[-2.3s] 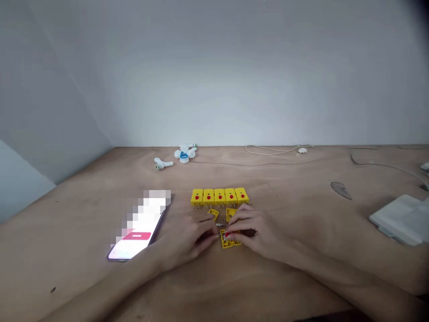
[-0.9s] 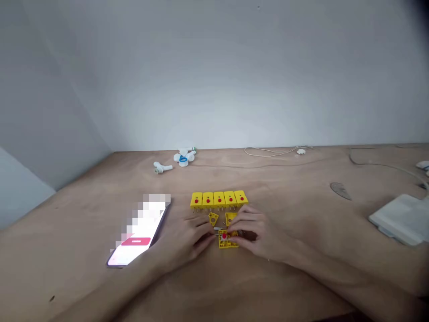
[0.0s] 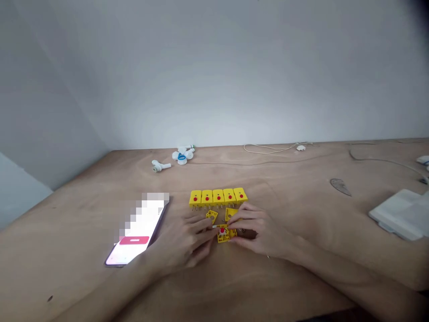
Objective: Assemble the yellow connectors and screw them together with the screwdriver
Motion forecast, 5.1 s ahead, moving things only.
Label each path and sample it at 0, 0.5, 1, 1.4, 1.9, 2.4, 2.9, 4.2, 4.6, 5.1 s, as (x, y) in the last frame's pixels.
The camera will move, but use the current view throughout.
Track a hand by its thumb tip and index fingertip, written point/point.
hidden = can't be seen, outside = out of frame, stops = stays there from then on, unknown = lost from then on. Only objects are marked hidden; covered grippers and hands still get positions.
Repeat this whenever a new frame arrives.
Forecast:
open yellow connector housing: (227, 234) (226, 234) (226, 234) (226, 234) (226, 234) (226, 230) stops
white switch with red button: (223, 231) (222, 230) (221, 231) (221, 230) (221, 231) (220, 225) (221, 220) stops
left hand: (211, 240)/(219, 240) (213, 233)/(218, 239) (213, 232)/(219, 239) (213, 234)/(224, 231) (213, 234)/(220, 233) (212, 232)/(218, 233) (212, 230)/(217, 228) (212, 225)/(217, 224) stops
right hand: (230, 240)/(227, 234) (230, 239)/(227, 234) (230, 238)/(226, 233) (231, 238)/(226, 233) (231, 240)/(227, 232) (233, 233)/(226, 230) (236, 227)/(227, 223) stops

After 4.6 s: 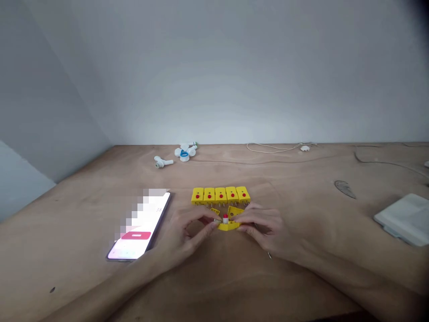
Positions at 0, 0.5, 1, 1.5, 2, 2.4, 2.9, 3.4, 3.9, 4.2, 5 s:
open yellow connector housing: (229, 225) (229, 227) (228, 231) (229, 231) (227, 237) stops
white switch with red button: (225, 218) (226, 219) (225, 226) (225, 222) (228, 225) (231, 228) stops
left hand: (217, 222)/(222, 222) (214, 224)/(223, 224) (212, 223)/(220, 225) (217, 216)/(219, 222) (223, 221)/(223, 226) (224, 226)/(226, 230) (221, 221)/(222, 227) (225, 225)/(225, 225) (221, 226)/(226, 227) (220, 224)/(223, 228) (222, 227)/(223, 233)
right hand: (241, 226)/(232, 223) (241, 227)/(232, 224) (242, 231)/(232, 230) (237, 237)/(234, 236) (233, 235)/(234, 226) (232, 233)/(232, 232) stops

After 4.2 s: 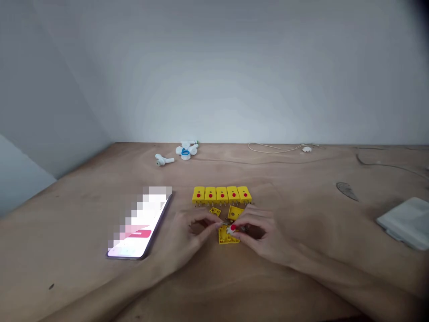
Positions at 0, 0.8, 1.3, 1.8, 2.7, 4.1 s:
left hand: (221, 224)/(224, 228) (223, 227)/(224, 233) (220, 227)/(223, 233) (220, 226)/(223, 232) (217, 226)/(218, 234) (217, 229)/(218, 235)
right hand: (233, 233)/(234, 233) (233, 233)/(235, 233) (233, 234)/(235, 235) (231, 233)/(229, 232) (226, 234)/(222, 232) (227, 232)/(223, 231)

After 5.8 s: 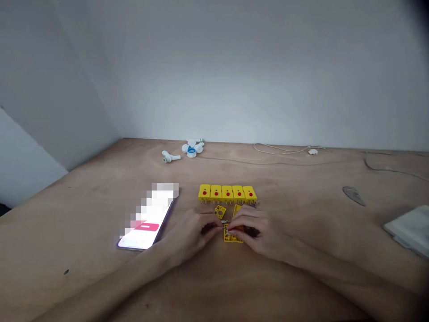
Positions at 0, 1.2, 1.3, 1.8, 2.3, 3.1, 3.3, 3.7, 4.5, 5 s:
left hand: (221, 226)/(222, 234) (221, 226)/(221, 235) (221, 225)/(221, 235) (221, 225)/(222, 234) (222, 226)/(222, 234) (221, 224)/(222, 233) (220, 225)/(221, 234) (220, 224)/(221, 233) (220, 233)/(232, 234) (221, 233)/(228, 236)
right hand: (232, 232)/(227, 233) (241, 246)/(236, 245) (241, 246)/(235, 244) (239, 250)/(234, 247) (236, 244)/(234, 245) (236, 247)/(234, 251) (236, 248)/(234, 252) (237, 242)/(239, 245) (237, 241)/(234, 230) (236, 242)/(234, 230)

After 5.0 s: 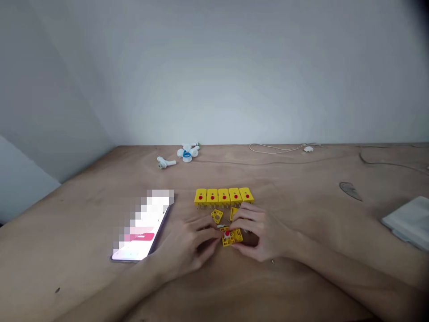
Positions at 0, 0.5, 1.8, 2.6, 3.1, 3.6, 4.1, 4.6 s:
white switch with red button: (227, 233) (227, 233) (227, 233) (222, 238) (220, 240) (222, 237) stops
small metal pin: (222, 226) (222, 226) (222, 226) (222, 226) (222, 226) (230, 223) (225, 231) (219, 232)
left hand: (218, 238)/(226, 240) (217, 237)/(225, 239) (220, 245)/(223, 227) (211, 251)/(220, 238) (216, 253)/(216, 239) (220, 249)/(222, 231) (222, 234)/(219, 241) (218, 231)/(219, 240)
right hand: (234, 246)/(232, 234) (234, 245)/(232, 234) (243, 224)/(236, 226) (240, 221)/(231, 221) (231, 227)/(228, 228) (234, 224)/(233, 224) (236, 231)/(232, 233) (234, 235)/(230, 235)

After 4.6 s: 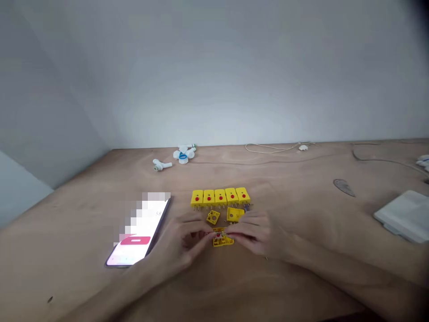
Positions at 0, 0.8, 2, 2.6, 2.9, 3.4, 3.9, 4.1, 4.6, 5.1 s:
white switch with red button: (219, 235) (219, 235) (219, 234) (219, 233) (218, 234) (219, 233) (218, 233) (219, 235) (218, 225) (218, 226)
left hand: (215, 232)/(216, 241) (210, 237)/(209, 244) (211, 244)/(219, 243) (210, 245)/(217, 250) (210, 245)/(213, 252) (210, 245)/(211, 254) (210, 245)/(218, 248) (210, 245)/(216, 249) (212, 238)/(214, 230) (214, 236)/(215, 232)
right hand: (231, 236)/(227, 235) (231, 242)/(225, 244) (231, 244)/(223, 244) (231, 243)/(223, 243) (230, 244)/(223, 244) (231, 243)/(222, 243) (228, 243)/(225, 236) (225, 246)/(220, 232) (227, 236)/(220, 230) (228, 233)/(220, 230)

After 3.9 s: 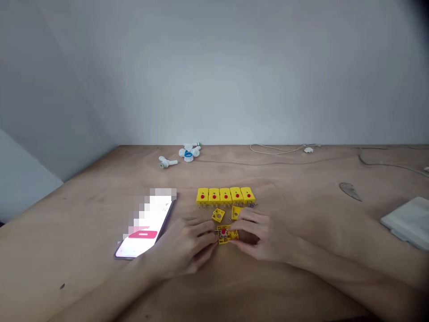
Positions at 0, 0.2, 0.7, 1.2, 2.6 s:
white switch with red button: (223, 231) (223, 232) (223, 223) stops
left hand: (215, 242)/(223, 245) (215, 241)/(221, 246) (217, 235)/(220, 227) (219, 233)/(220, 230) (215, 225)/(217, 228)
right hand: (232, 241)/(229, 234) (230, 244)/(225, 230) (232, 234)/(225, 228) stops

